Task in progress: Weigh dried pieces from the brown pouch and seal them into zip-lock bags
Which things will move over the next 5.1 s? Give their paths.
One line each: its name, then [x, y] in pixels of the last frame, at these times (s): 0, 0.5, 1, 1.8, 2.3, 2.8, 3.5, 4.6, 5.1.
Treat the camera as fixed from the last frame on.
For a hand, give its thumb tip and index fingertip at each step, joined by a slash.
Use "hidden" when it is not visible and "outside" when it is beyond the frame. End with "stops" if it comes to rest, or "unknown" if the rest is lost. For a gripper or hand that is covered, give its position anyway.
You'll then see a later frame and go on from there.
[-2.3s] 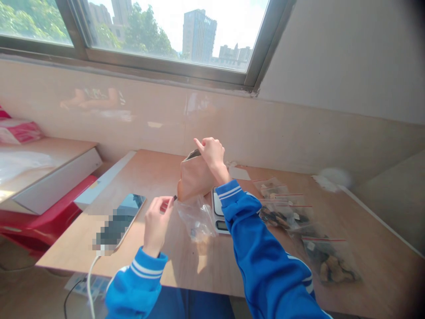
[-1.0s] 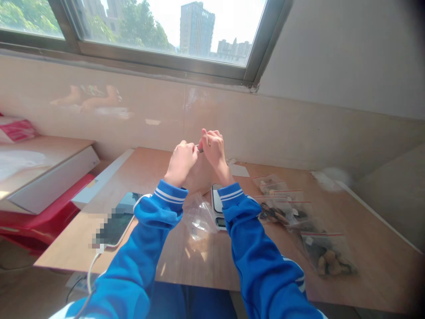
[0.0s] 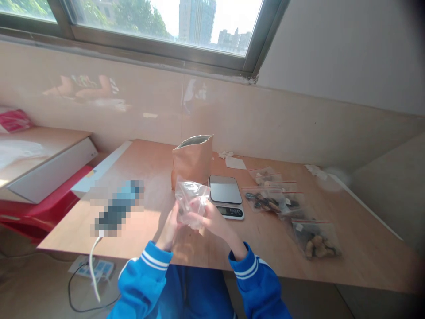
clear zip-lock bag: [192, 201] [196, 200] [181, 203] [179, 203] [190, 203] [180, 213] stops
clear zip-lock bag with red strip: [266, 202] [266, 202] [266, 202] [266, 202] [266, 202] [267, 201] [276, 190] [197, 225] [207, 225]
left hand: [181, 201]/[192, 199] [185, 211]/[191, 200] [177, 213]/[181, 204] [176, 212]/[179, 208] [178, 214]/[183, 202] [168, 215]/[159, 200] [204, 223]/[204, 202] [197, 222]/[200, 230] [183, 213]/[200, 209]
right hand: [191, 213]/[187, 206] [183, 215]/[185, 214] [209, 137]/[206, 136] [193, 152]/[192, 136] [205, 187]/[202, 187] [254, 198]/[250, 192] [276, 188]/[274, 189] [213, 214]/[213, 217] [231, 208]/[229, 210]

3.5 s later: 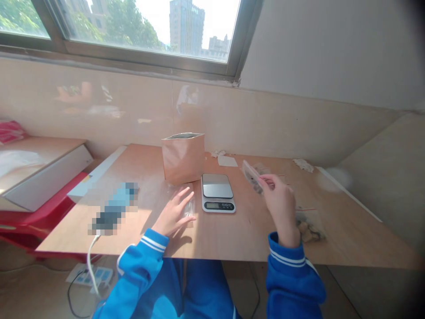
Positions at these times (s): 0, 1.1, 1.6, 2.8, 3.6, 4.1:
clear zip-lock bag with red strip: [256, 180] [181, 211] [191, 211] [193, 205] [187, 203] [177, 194]
handful of dark dried pieces: hidden hidden hidden hidden [207, 203] [208, 131]
left hand: [196, 217]/[195, 198] [187, 213]/[190, 221] [175, 207]/[192, 204] unknown
right hand: [259, 179]/[258, 181] [202, 206]/[202, 209] [216, 199]/[216, 201] [193, 209]/[193, 197] [198, 198]/[203, 194] [197, 128]/[203, 123]

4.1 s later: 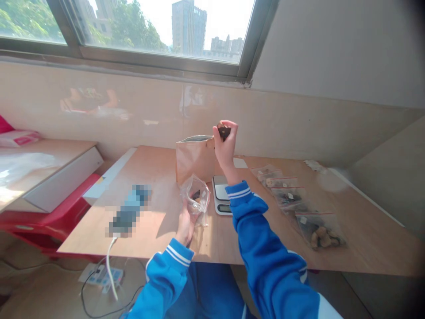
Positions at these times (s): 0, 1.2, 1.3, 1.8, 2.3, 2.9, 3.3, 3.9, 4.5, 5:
handful of brown dried slices: hidden hidden hidden hidden hidden [210, 198] [207, 197] [209, 197] [223, 146] [210, 135]
left hand: [187, 197]/[194, 191] [190, 198]/[197, 192] [189, 198]/[197, 192] [188, 198]/[196, 190] [193, 208]/[194, 193] [201, 205]/[197, 197] [196, 202]/[194, 202] [199, 204]/[196, 204] [185, 203]/[187, 200] [186, 201]/[191, 199]
right hand: [214, 130]/[219, 125] [195, 141]/[192, 148] [197, 140]/[192, 146] [199, 190]/[194, 193] [203, 196]/[198, 190] [201, 207]/[197, 195] [199, 200]/[199, 193] [200, 199]/[201, 195] [217, 144]/[216, 143] [206, 136]/[204, 135]

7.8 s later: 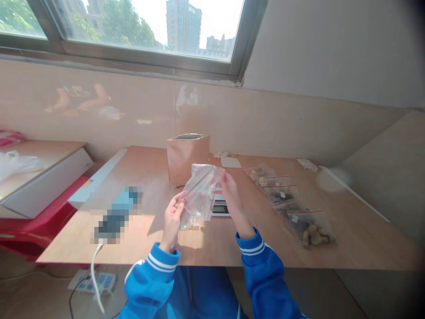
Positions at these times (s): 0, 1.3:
clear zip-lock bag with red strip: [201, 193] [187, 206]
left hand: [186, 200]/[186, 193] [196, 215]/[196, 204]
right hand: [219, 174]/[215, 175] [304, 226]/[310, 221]

